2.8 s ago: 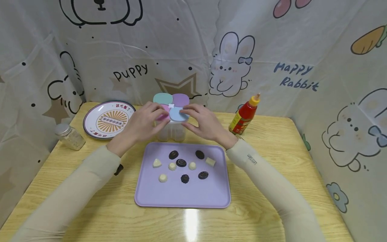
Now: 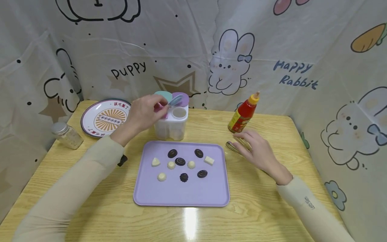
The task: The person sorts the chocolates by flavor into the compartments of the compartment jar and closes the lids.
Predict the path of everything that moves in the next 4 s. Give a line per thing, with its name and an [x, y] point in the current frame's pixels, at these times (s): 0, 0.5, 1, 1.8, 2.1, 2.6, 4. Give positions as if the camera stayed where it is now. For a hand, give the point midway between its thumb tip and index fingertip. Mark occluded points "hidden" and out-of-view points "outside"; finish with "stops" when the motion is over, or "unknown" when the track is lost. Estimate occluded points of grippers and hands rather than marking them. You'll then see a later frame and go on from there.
metal tongs with black handles: [247, 151] [253, 155] [253, 155] [251, 154] [247, 152] [236, 161] [231, 163]
right hand: [233, 140] [248, 151] [253, 156] [251, 155] [249, 155] [241, 163] [238, 166]

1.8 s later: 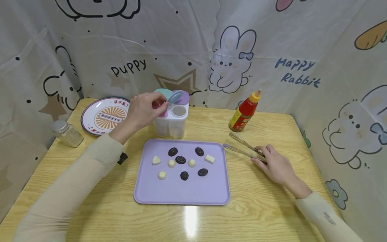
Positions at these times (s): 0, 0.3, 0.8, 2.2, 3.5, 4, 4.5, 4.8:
metal tongs with black handles: [252, 153] [248, 151] [237, 159] [231, 162] [204, 109] [209, 116] [220, 140] [218, 152]
rectangular white chocolate: [210, 159] [210, 159] [210, 159] [207, 156] [179, 109] hidden hidden hidden
right hand: [252, 153] [250, 154] [242, 162] [238, 165] [213, 113] [217, 119] [225, 143] [222, 154]

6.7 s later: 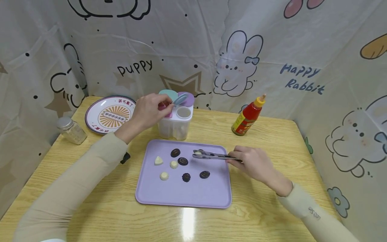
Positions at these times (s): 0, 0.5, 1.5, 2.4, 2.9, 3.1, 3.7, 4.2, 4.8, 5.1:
metal tongs with black handles: [223, 157] [218, 130] [210, 111] [213, 121] [211, 139] [210, 149] [201, 163] [199, 163] [198, 162] [196, 161]
round white chocolate: [198, 153] [193, 126] [184, 109] hidden hidden hidden hidden hidden hidden hidden
right hand: [227, 159] [226, 134] [215, 114] [220, 123] [218, 141] [216, 150] [207, 163] stops

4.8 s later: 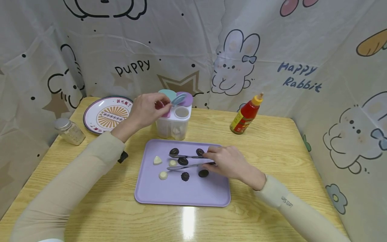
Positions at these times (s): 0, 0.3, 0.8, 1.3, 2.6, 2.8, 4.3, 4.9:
metal tongs with black handles: [197, 161] [194, 160] [194, 159] [202, 150] [208, 111] [208, 110] [207, 145] [193, 171]
swirled round white chocolate: [172, 163] [172, 163] [171, 163] [176, 151] [181, 109] [181, 109] hidden hidden
right hand: [203, 162] [204, 161] [203, 160] [210, 150] [215, 113] [215, 112] [213, 147] [199, 170]

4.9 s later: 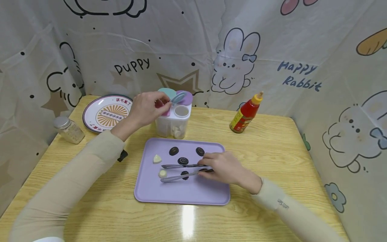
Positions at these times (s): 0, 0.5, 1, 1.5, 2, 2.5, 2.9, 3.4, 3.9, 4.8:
metal tongs with black handles: [193, 169] [189, 169] [191, 170] [189, 170] [191, 168] [212, 137] [212, 111] [209, 110] [212, 115] [194, 153]
round white chocolate: [163, 173] [162, 173] [163, 174] [162, 173] [163, 170] [182, 133] [183, 108] [181, 108] hidden hidden
right hand: [199, 169] [197, 169] [197, 169] [197, 169] [199, 167] [221, 140] [223, 115] [217, 113] [221, 118] [200, 153]

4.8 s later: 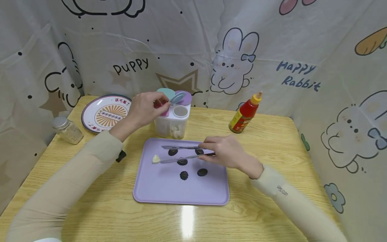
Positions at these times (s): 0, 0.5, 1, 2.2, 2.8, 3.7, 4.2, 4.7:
metal tongs with black handles: [193, 153] [186, 152] [181, 153] [197, 146] [213, 125] [208, 111] [217, 116] [242, 131]
heart-shaped white chocolate: [156, 159] [156, 159] [156, 158] [171, 147] [184, 121] [180, 106] hidden hidden
right hand: [199, 153] [192, 153] [187, 153] [204, 148] [222, 129] [216, 113] [225, 119] [248, 136]

